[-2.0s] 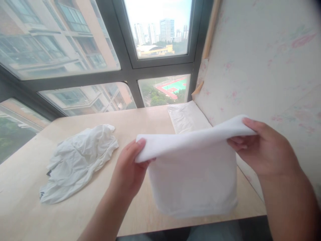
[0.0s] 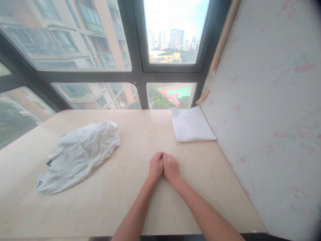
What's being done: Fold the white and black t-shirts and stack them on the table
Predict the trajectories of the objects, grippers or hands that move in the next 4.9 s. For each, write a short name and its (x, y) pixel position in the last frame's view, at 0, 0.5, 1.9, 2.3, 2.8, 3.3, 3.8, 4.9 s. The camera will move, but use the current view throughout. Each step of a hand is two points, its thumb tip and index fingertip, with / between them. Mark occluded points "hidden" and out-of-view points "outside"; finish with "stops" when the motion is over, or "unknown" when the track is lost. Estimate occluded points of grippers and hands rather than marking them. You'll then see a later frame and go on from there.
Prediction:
white 1977 t-shirt: (80, 155) (80, 155) (93, 166) (109, 170) (127, 173) (144, 177) (144, 178) (150, 186)
left hand: (162, 157)/(166, 156) (154, 167)/(158, 162) (108, 152)/(110, 154) unknown
right hand: (165, 160)/(163, 159) (157, 169)/(155, 167) (158, 167)/(156, 168) (158, 167)/(156, 168) (161, 163)/(157, 161) unknown

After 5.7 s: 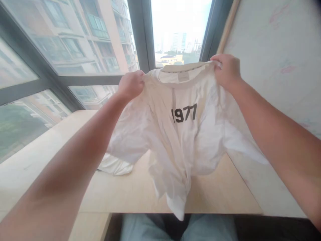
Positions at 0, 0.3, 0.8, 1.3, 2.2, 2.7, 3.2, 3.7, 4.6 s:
white 1977 t-shirt: (181, 134) (177, 139) (177, 142) (179, 142) (182, 145) (181, 145) (181, 148) (181, 148) (180, 145)
right hand: (215, 64)/(215, 60) (202, 96)/(198, 90) (197, 172)/(200, 163) (216, 138)/(216, 134) (178, 179)/(176, 165) (186, 169)/(179, 163) (199, 166)/(196, 161) (197, 166)/(195, 161) (201, 164)/(199, 159)

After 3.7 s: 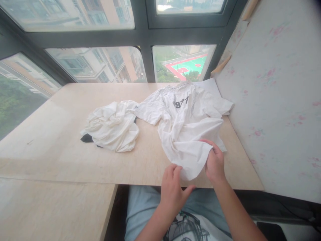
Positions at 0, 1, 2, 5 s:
white 1977 t-shirt: (187, 127) (185, 124) (172, 130) (182, 114)
left hand: (191, 186)/(184, 169) (160, 154)/(167, 154) unknown
right hand: (204, 146)/(201, 141) (211, 145)/(208, 140) (220, 159)/(212, 148) (315, 140)/(303, 132)

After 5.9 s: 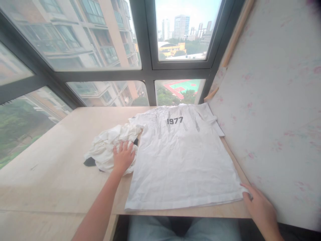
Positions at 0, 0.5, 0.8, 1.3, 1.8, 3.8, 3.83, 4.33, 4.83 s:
white 1977 t-shirt: (181, 157) (182, 158) (178, 154) (170, 146) (168, 146) (166, 145) stops
white t-shirt with black trim: (110, 149) (102, 150) stops
left hand: (134, 151)/(133, 144) (127, 145)/(126, 141) unknown
right hand: (245, 192)/(241, 185) (245, 186)/(240, 178) (176, 133)/(174, 133) (138, 118)/(137, 117) (136, 118)/(133, 116) (137, 118)/(136, 118) (137, 118)/(136, 117) (146, 107)/(147, 108) unknown

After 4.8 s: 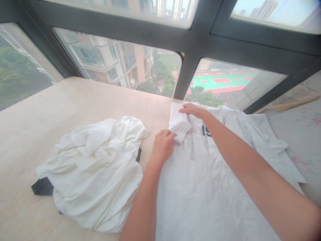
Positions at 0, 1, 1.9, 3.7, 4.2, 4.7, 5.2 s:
white 1977 t-shirt: (211, 174) (209, 172) (211, 175) (222, 184) (226, 190) (236, 192) (258, 205)
left hand: (171, 142)/(177, 138) (165, 139)/(169, 132) (165, 139)/(169, 138) unknown

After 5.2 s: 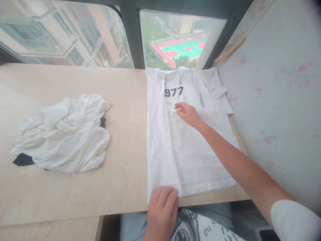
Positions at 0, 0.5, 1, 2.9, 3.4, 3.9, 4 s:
white 1977 t-shirt: (188, 134) (194, 135) (194, 135) (183, 134) (181, 133) (176, 128) (177, 126)
left hand: (172, 198)/(178, 194) (169, 185)/(172, 175) (165, 164)/(163, 149) unknown
right hand: (178, 112)/(174, 107) (182, 143)/(175, 138) (158, 137)/(152, 129) (209, 82)/(206, 79) (201, 86)/(199, 86) (198, 77)/(196, 75) (197, 78)/(196, 77)

